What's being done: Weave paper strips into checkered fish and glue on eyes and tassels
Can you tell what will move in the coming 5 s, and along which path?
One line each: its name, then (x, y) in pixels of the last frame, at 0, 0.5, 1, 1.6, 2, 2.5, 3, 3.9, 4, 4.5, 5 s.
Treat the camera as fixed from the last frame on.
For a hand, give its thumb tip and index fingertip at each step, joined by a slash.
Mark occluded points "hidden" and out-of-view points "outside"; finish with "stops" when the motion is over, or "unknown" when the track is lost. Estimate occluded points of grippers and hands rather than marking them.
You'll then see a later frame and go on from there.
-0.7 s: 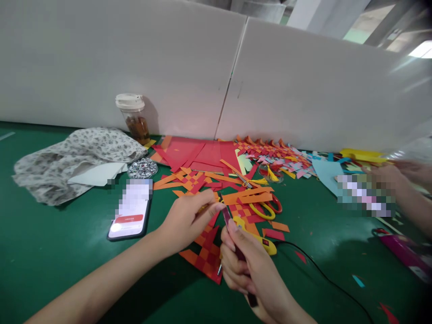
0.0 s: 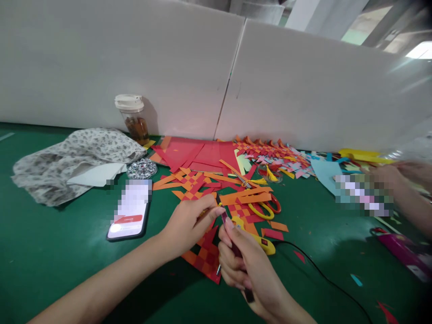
purple craft knife: (235, 247) (231, 247) (234, 252) (235, 257) (277, 205) (245, 190) stops
yellow tassel: (204, 213) hidden hidden (197, 209) (200, 219) (203, 231) (221, 248) (246, 314) (243, 316) (238, 312) (239, 311)
left hand: (219, 204)/(206, 217) (213, 196)/(199, 210) (216, 205)/(203, 218) (214, 208)/(200, 223) (205, 221)/(193, 238) (212, 212)/(205, 229) (225, 220)/(224, 236) (155, 239)/(162, 225) (157, 240)/(163, 223) (155, 239)/(163, 212) (158, 240)/(166, 217)
right hand: (227, 216)/(227, 245) (225, 219)/(226, 247) (225, 224)/(225, 252) (232, 221)/(230, 252) (268, 189)/(263, 205) (235, 213)/(242, 220) (222, 226)/(222, 222) (234, 305)/(230, 301) (227, 304)/(222, 301) (227, 299)/(221, 295) (225, 296)/(221, 294)

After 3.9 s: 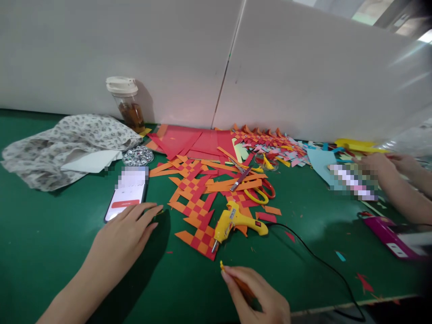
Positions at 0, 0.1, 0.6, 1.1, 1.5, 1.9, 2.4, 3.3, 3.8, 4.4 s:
yellow tassel: (240, 285) (237, 287) (233, 284) (233, 283) (233, 284) (226, 278) (234, 284) stops
yellow hot glue gun: (237, 221) (237, 221) (237, 221) (237, 221) (237, 221) (237, 221) (237, 221) (243, 230) (243, 235) (258, 208)
left hand: (154, 221)/(161, 209) (155, 222)/(161, 207) (153, 221)/(161, 196) (156, 222)/(164, 200) (162, 233)/(168, 217) (193, 282)/(197, 275) (239, 311)/(243, 283) (227, 303)/(232, 280) (226, 304)/(233, 281) (230, 309)/(237, 289)
right hand: (229, 277)/(226, 274) (223, 277)/(218, 274) (222, 272)/(217, 269) (221, 270)/(217, 269) (221, 270)/(216, 268) (234, 267)/(235, 261) (239, 229)/(241, 211) (256, 237)/(255, 226) (257, 244)/(252, 238) (261, 220)/(270, 208)

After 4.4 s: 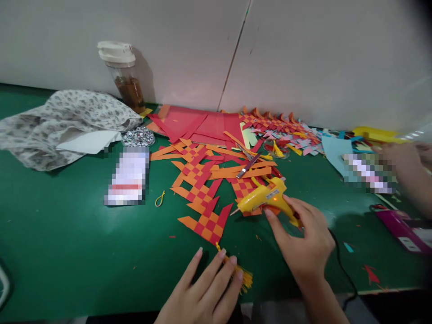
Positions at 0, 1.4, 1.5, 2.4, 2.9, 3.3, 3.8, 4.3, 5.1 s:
yellow tassel: (240, 272) (261, 247) (266, 245) (277, 244) stops
yellow string loop: (159, 199) (159, 199) (159, 198) (220, 268) (222, 262) (226, 271) (229, 277) (225, 259) (222, 271)
left hand: (234, 294)/(242, 275) (157, 206)/(152, 204) (156, 204)/(151, 207) (212, 266)/(207, 269) (213, 263)/(209, 265) (216, 275)/(212, 277) (216, 285)/(216, 282) (217, 273)/(221, 270) (218, 274)/(218, 279)
right hand: (271, 210)/(282, 197) (262, 235)/(264, 236) (266, 234)/(268, 233) (224, 269)/(219, 265) (226, 269)/(233, 262) (230, 261)/(236, 249) (236, 263)/(248, 271) (234, 252)/(249, 261) (234, 264)/(254, 275)

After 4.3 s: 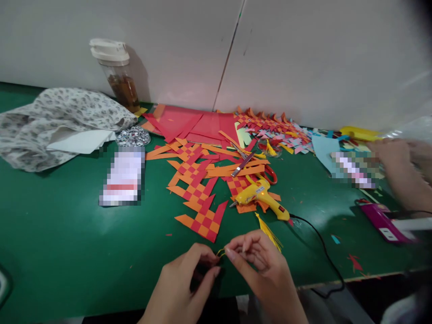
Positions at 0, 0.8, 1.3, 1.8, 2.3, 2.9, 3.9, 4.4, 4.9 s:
yellow string loop: (221, 253) (218, 264) (217, 261) (219, 261) (212, 257) (218, 264) (223, 283) (223, 286) (225, 288)
left hand: (214, 267)/(217, 264) (214, 268)/(215, 272) (213, 267)/(215, 272) (215, 274)/(219, 247) (211, 253)/(210, 251) (220, 270)/(202, 272) (223, 287)/(203, 294) (223, 289)/(203, 296) (220, 289)/(206, 298)
right hand: (230, 246)/(244, 254) (230, 258)/(248, 267) (226, 261)/(248, 276) (234, 255)/(248, 274) (229, 266)/(238, 249) (220, 267)/(228, 249) (221, 269)/(232, 264) (220, 271)/(230, 268) (222, 267)/(237, 276)

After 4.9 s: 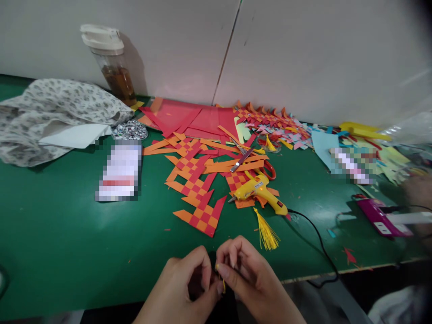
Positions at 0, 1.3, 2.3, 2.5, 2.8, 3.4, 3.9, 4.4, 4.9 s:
purple craft knife: (244, 157) (244, 157) (244, 157) (244, 157) (244, 157) (244, 157) (240, 156) (258, 201) (250, 217)
yellow string loop: (223, 281) (213, 245) (212, 244) (212, 244) (212, 246) (216, 244) stops
left hand: (218, 282)/(204, 290) (204, 256)/(210, 259) (199, 247)/(205, 246) (200, 248)/(206, 246) (200, 249)/(207, 245) (205, 252)/(211, 239) (198, 261)/(213, 246) (209, 266)/(219, 239) (209, 266)/(219, 241)
right hand: (220, 261)/(235, 270) (220, 239)/(227, 252) (218, 239)/(226, 251) (219, 240)/(224, 252) (220, 239)/(225, 249) (258, 163)/(257, 162) (247, 154)/(241, 156) (257, 203)/(266, 186) (263, 210)/(263, 200)

